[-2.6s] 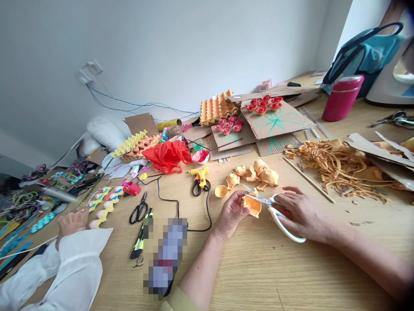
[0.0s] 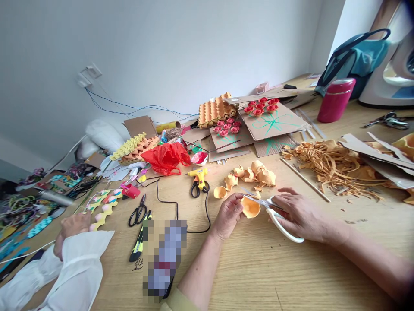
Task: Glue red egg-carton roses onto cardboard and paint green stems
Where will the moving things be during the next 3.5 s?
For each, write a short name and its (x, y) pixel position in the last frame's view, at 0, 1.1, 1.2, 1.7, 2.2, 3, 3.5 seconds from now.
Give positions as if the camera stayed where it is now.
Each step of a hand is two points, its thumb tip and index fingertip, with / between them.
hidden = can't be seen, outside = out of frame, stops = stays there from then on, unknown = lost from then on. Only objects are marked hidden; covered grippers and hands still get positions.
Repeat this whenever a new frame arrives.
orange egg-carton cup: (250, 207) (249, 209) (249, 208) (249, 202) (245, 198) (240, 197) (248, 202)
left hand: (243, 205)/(245, 200) (241, 201)/(247, 199) (240, 201)/(247, 199) (255, 215)/(249, 197) (246, 207)/(246, 197) (240, 204)/(240, 191) (248, 211)/(246, 193)

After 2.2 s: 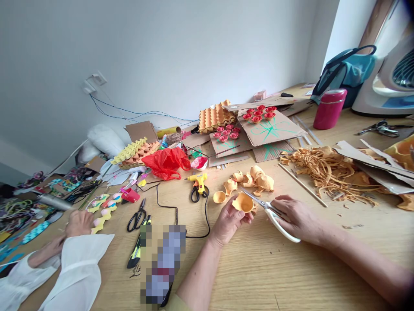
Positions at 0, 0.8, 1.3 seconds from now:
left hand: (245, 212)/(245, 202) (239, 209)/(239, 195) (247, 215)/(245, 198)

